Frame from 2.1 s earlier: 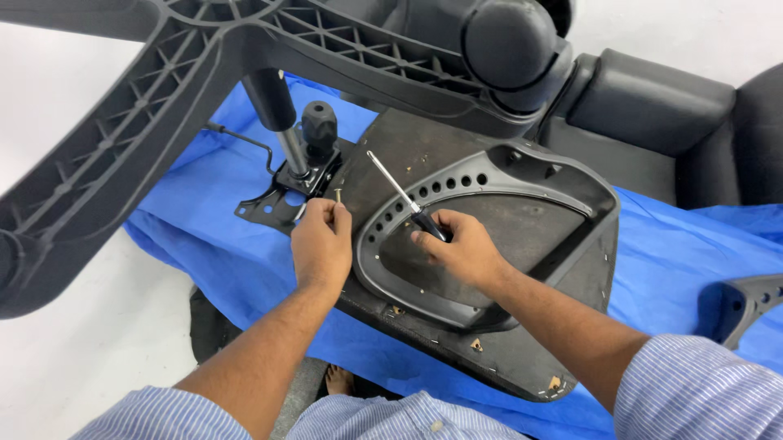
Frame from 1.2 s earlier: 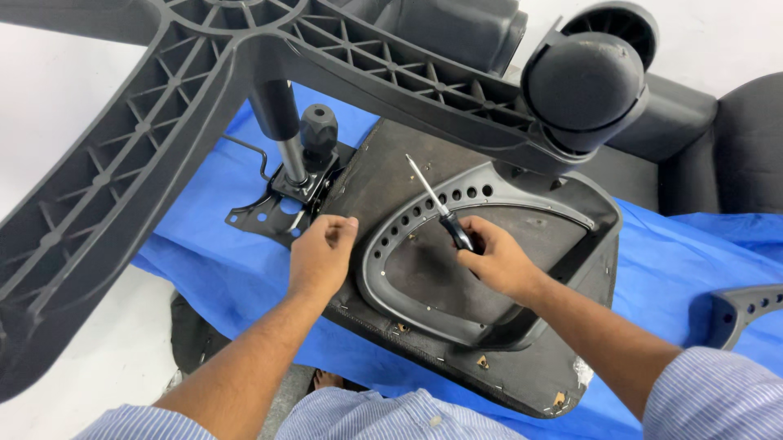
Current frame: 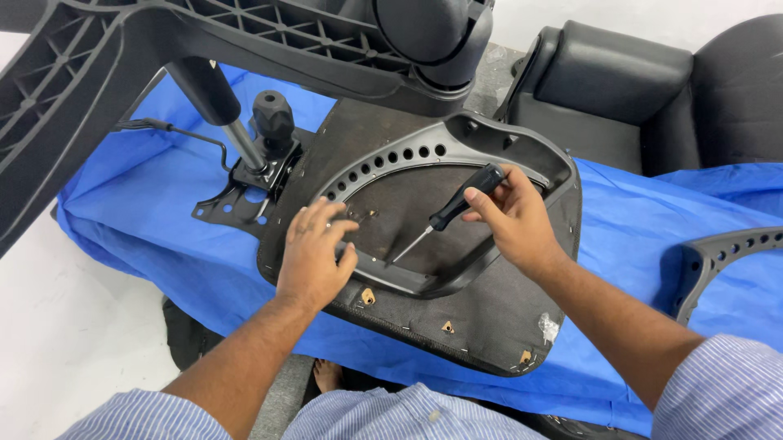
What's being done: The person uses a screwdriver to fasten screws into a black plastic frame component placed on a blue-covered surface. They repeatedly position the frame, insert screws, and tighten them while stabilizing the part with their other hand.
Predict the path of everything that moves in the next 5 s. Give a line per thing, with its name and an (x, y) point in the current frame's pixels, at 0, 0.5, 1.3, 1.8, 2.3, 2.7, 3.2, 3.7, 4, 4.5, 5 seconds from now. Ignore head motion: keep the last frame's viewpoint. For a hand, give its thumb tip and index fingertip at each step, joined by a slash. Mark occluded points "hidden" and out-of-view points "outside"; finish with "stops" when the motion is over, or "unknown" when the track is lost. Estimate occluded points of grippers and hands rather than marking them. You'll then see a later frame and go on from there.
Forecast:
black-handled screwdriver: (448, 213) (428, 212) (406, 222) (404, 219) (403, 222) (399, 223) (393, 225) (391, 222) (393, 213) (398, 218) (401, 225)
left hand: (350, 246)/(351, 228) (357, 261)/(364, 253) (367, 302)/(369, 253) (370, 292)/(372, 248) (369, 292)/(375, 245) (371, 292)/(372, 240) (370, 292)/(369, 240) (368, 300)/(369, 239) (368, 303)/(368, 241) stops
right hand: (473, 192)/(477, 180) (449, 202)/(457, 183) (410, 207)/(415, 180) (407, 206)/(410, 172) (409, 204)/(409, 175) (403, 207)/(401, 184) (394, 209)/(391, 185) (384, 205)/(388, 169) (380, 211)/(383, 170) (390, 218)/(398, 187) (398, 215)/(407, 182)

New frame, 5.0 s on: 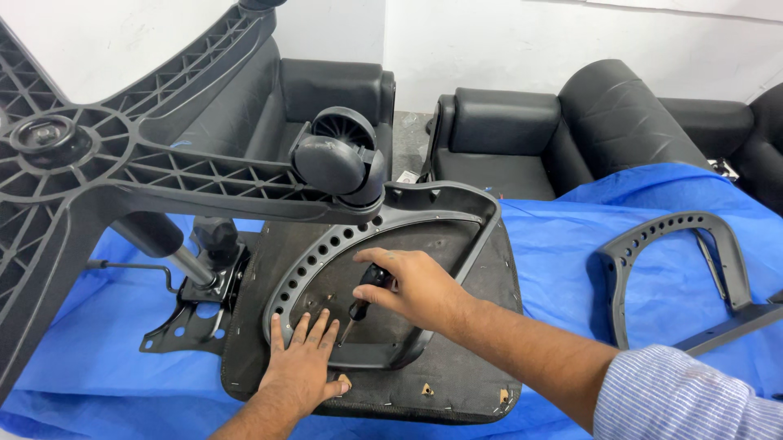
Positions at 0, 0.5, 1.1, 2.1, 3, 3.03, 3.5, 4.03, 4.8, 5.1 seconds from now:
black-handled screwdriver: (362, 302) (356, 305) (346, 311) (348, 312) (351, 312) (352, 311) (351, 310) (352, 311) (346, 314) (344, 313)
right hand: (357, 295)/(358, 259) (348, 296)/(362, 277) (332, 306)/(344, 283) (338, 296)/(357, 279) (341, 302)/(359, 279) (342, 302)/(359, 279) (343, 301)/(354, 280) (343, 301)/(356, 280) (341, 306)/(347, 281) (339, 306)/(346, 276)

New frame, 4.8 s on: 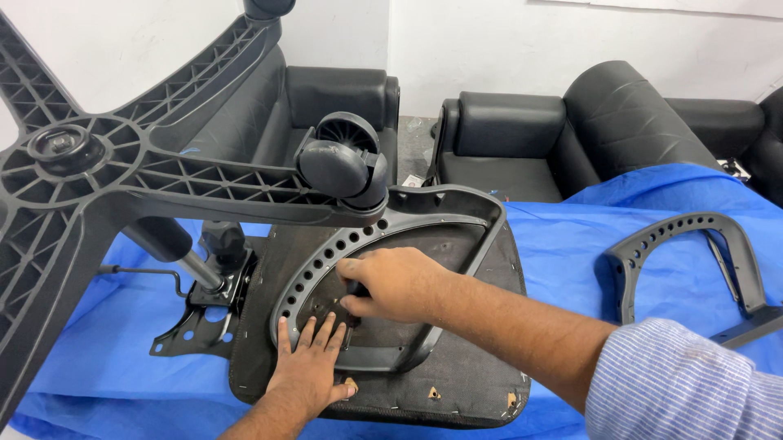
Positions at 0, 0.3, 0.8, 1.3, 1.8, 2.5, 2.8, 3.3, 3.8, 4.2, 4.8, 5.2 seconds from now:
right hand: (348, 308)/(354, 284) (347, 308)/(353, 278) (348, 304)/(354, 281) (343, 294)/(357, 267) (341, 313)/(350, 285) (350, 308)/(354, 283) (350, 299)/(362, 270) (345, 317)/(342, 293) (349, 306)/(348, 280) (337, 308)/(337, 283) (332, 306)/(327, 275) (330, 305)/(324, 262)

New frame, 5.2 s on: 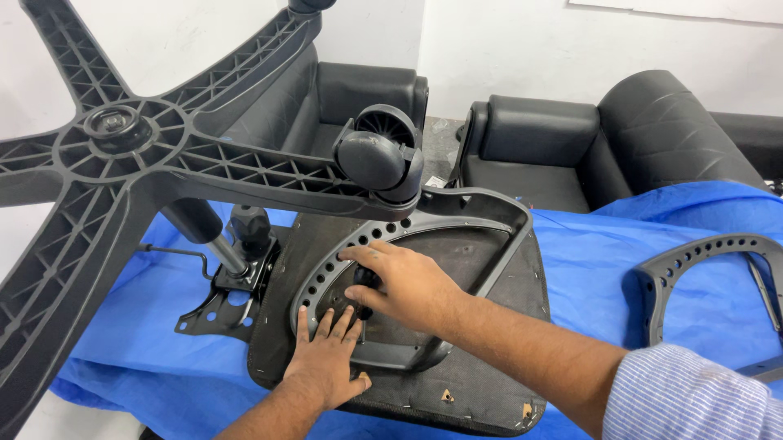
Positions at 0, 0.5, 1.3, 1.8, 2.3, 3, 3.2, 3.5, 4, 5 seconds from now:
right hand: (351, 299)/(347, 257) (347, 297)/(339, 263) (350, 295)/(345, 263) (352, 292)/(343, 257) (347, 300)/(351, 268) (348, 295)/(350, 258) (354, 294)/(350, 257) (351, 297)/(345, 262) (355, 292)/(347, 269) (345, 282)/(358, 256)

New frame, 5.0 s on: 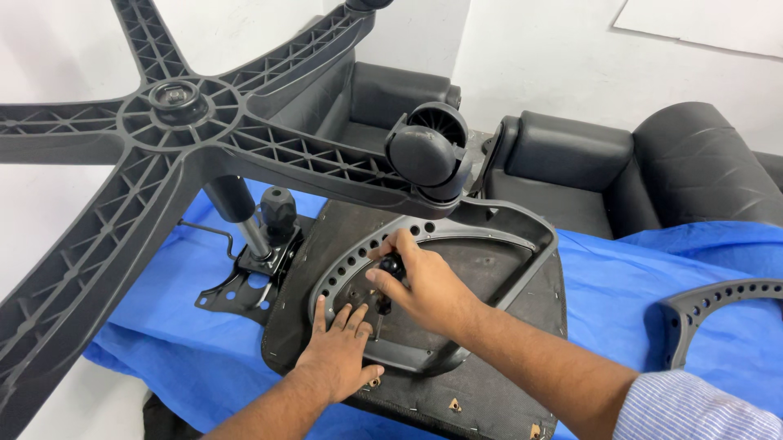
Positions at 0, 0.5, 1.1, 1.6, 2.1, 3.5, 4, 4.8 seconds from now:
left hand: (380, 370)/(363, 322) (379, 369)/(362, 324) (377, 376)/(367, 332) (387, 375)/(368, 333) (396, 368)/(360, 340) stops
right hand: (370, 275)/(384, 252) (380, 274)/(381, 253) (388, 280)/(381, 256) (383, 280)/(382, 265) (383, 284)/(394, 268) (393, 291)/(397, 273) (385, 282)/(390, 263) (388, 302)/(387, 283)

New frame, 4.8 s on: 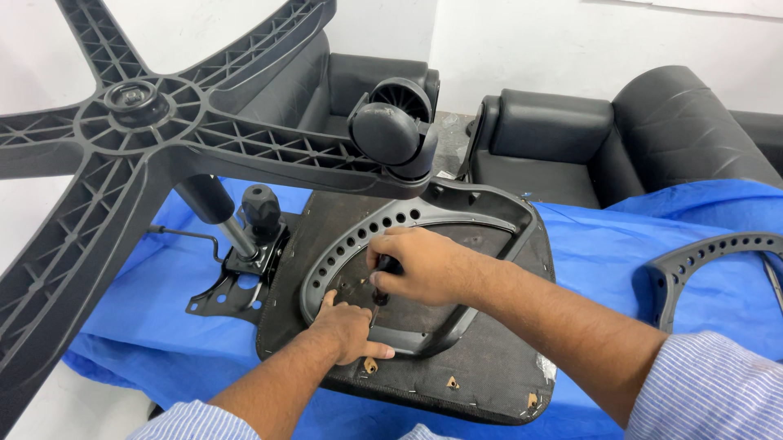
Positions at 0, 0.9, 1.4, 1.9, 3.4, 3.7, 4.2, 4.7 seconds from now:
left hand: (396, 353)/(359, 327) (395, 353)/(360, 327) (394, 352)/(360, 327) (396, 352)/(363, 325) (381, 349)/(365, 312) stops
right hand: (378, 285)/(376, 267) (379, 279)/(387, 264) (387, 286)/(387, 266) (397, 288)/(387, 264) (382, 271)/(369, 246) (388, 273)/(374, 255) (385, 272)/(378, 243) (382, 290)/(378, 257)

